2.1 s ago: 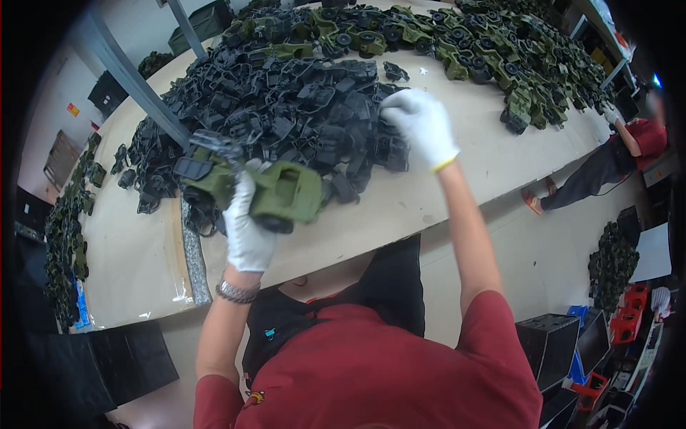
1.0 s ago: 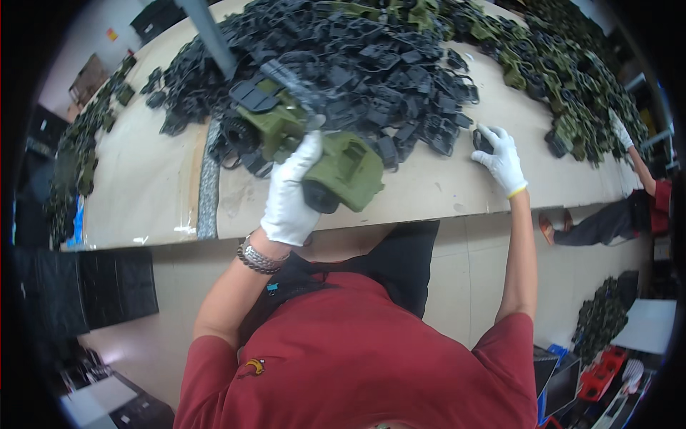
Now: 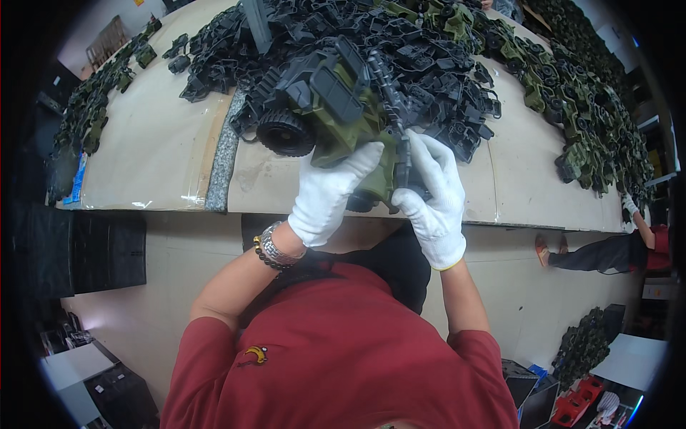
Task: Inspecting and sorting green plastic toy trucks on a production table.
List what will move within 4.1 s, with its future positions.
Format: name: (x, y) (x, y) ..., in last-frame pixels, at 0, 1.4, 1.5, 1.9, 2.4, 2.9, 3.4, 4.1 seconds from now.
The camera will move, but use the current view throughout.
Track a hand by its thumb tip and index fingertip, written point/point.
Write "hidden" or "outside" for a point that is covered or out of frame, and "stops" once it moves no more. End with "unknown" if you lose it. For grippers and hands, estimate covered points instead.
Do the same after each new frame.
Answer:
green toy truck: (341, 127) (288, 148) (283, 138) (149, 79) (137, 90) stops
green toy truck: hidden hidden hidden hidden outside (343, 103) (316, 157) (323, 149)
black plastic seat part: hidden hidden hidden hidden hidden hidden (473, 140) (467, 168)
left hand: (379, 158)/(371, 137) (275, 133)/(316, 124) (333, 158)/(305, 117) (119, 96)/(141, 96) (227, 95)/(232, 87) (334, 82)/(358, 70) (314, 143)/(343, 135) (336, 140)/(352, 131)
right hand: (391, 197)/(409, 139) (285, 191)/(300, 101) (285, 165)/(290, 80) (377, 3)/(394, 6) outside (361, 16)/(345, 37) (459, 151)/(473, 137) (450, 178)/(466, 146)

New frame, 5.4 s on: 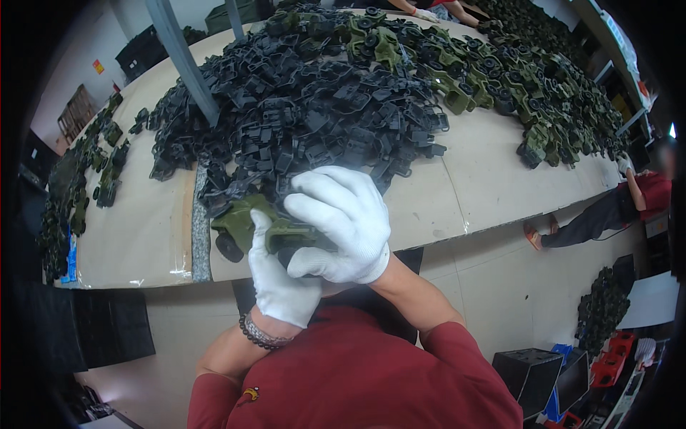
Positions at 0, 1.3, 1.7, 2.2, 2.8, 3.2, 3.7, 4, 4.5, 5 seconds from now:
green toy truck: hidden (405, 108) (289, 212) (307, 232) (302, 229) (296, 198) (285, 208) (290, 189) (292, 212) (261, 228)
black plastic seat part: hidden hidden (427, 147) (461, 170) (462, 187) (375, 221) (364, 230) (367, 222) hidden hidden
left hand: (249, 215)/(297, 199) (361, 197)/(355, 161) (285, 209)/(304, 193) (306, 237)/(313, 223) (297, 225)/(305, 208) (345, 231)/(340, 208) (332, 229)/(326, 211) (340, 235)/(336, 208) (313, 218)/(309, 199) (245, 223)/(290, 204)
right hand: (284, 272)/(298, 190) (462, 137)/(450, 125) (427, 154)/(436, 138) (473, 163)/(462, 161) (448, 197)/(463, 171) (354, 251)/(363, 190) (349, 256)/(362, 199) (348, 258)/(362, 195) (331, 287)/(343, 193) (287, 295)/(292, 204)

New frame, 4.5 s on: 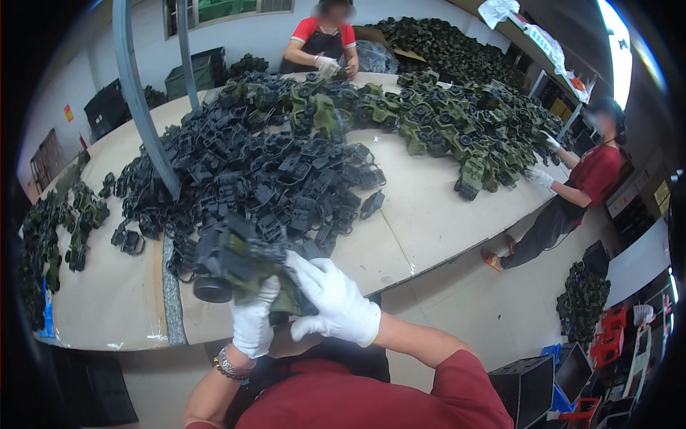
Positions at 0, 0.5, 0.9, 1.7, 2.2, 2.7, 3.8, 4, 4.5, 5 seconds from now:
green toy truck: (252, 273) (227, 291) (133, 242) (85, 284) stops
green toy truck: hidden (318, 115) (318, 115) (283, 117) (275, 305) (249, 310) (261, 268) (257, 263) (255, 269) (256, 272)
black plastic seat part: (372, 205) (372, 205) (372, 205) (372, 205) (373, 205) (384, 221) (320, 290) (317, 296) stops
left hand: (271, 278)/(266, 263) (215, 286)/(250, 268) (121, 227)/(139, 225) (189, 195)/(248, 213) (249, 281)/(312, 298) (218, 291)/(264, 275) (285, 279)/(285, 267) (286, 287)/(274, 271) (291, 297)/(279, 280) (290, 300)/(279, 280)
right hand: (293, 334)/(292, 255) (256, 340)/(250, 267) (304, 149)/(326, 119) (324, 111)/(319, 100) (385, 200)/(370, 190) (378, 213)/(384, 210) (312, 313)/(310, 266) (306, 319)/(309, 268) (307, 323)/(309, 277) (310, 323)/(310, 279)

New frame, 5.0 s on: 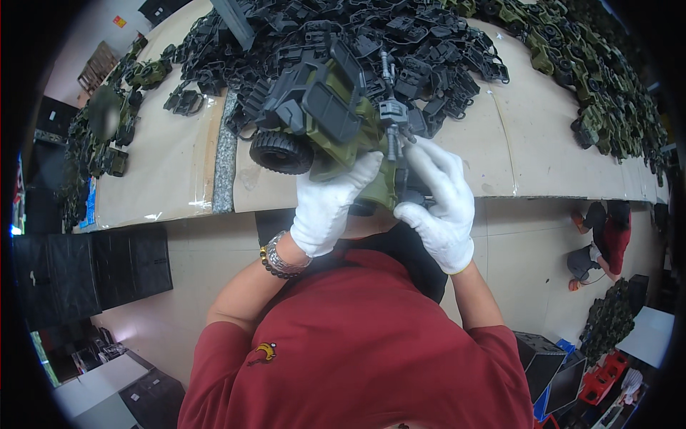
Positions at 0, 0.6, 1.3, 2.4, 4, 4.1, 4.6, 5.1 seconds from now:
green toy truck: (338, 131) (365, 102) hidden hidden hidden hidden hidden hidden
left hand: (374, 175)/(367, 147) (342, 83)/(368, 73) (476, 220)/(468, 171) outside (175, 78)/(158, 86) (188, 62)/(175, 68) (395, 88)/(395, 60) (443, 179)/(459, 165)
right hand: (394, 212)/(411, 155) (387, 194)/(448, 86) (535, 222)/(577, 209) (497, 148)/(497, 150) (492, 158)/(491, 158) (495, 157)/(493, 157) (543, 185)/(544, 183) (540, 204)/(542, 203)

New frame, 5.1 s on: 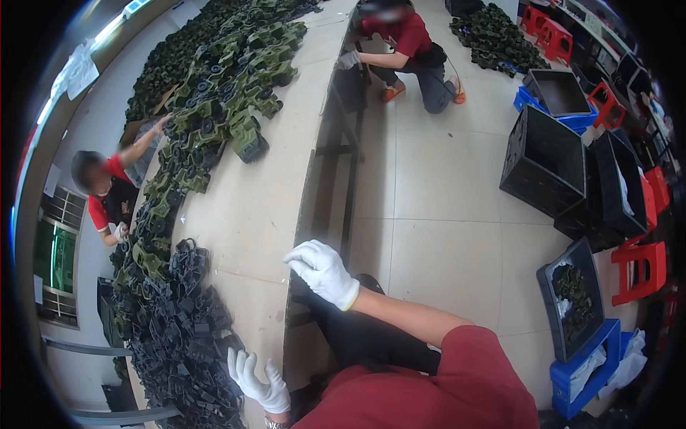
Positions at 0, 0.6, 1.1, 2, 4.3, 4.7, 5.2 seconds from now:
left hand: (264, 362)/(250, 355) (264, 358)/(251, 351) (269, 361)/(256, 353) (241, 413)/(227, 413) outside outside outside
right hand: (290, 264)/(290, 262) (353, 233)/(352, 231) (366, 239)/(364, 236) (286, 266)/(280, 264) (264, 329)/(263, 327) (264, 314)/(264, 311) (260, 319)/(259, 310)

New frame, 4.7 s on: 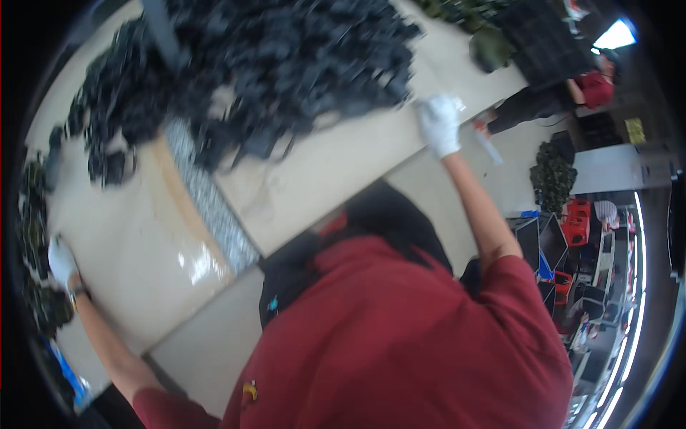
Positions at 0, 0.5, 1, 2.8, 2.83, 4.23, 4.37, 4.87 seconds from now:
green toy truck: hidden hidden hidden outside outside (371, 88) (356, 85) (351, 85)
black plastic seat part: hidden hidden hidden hidden hidden (427, 71) (432, 70) (423, 105)
left hand: (58, 240)/(57, 234) (60, 228)/(57, 227) (66, 244)/(65, 240) (370, 25)/(354, 5) (373, 14)/outside (372, 81)/(366, 68) (373, 82)/(358, 68) (396, 103)/(374, 85)
right hand: (422, 108)/(421, 106) (413, 105)/(412, 100) (407, 107)/(405, 105) outside outside (423, 84)/(421, 60) (422, 83)/(420, 59) (413, 139)/(406, 78)

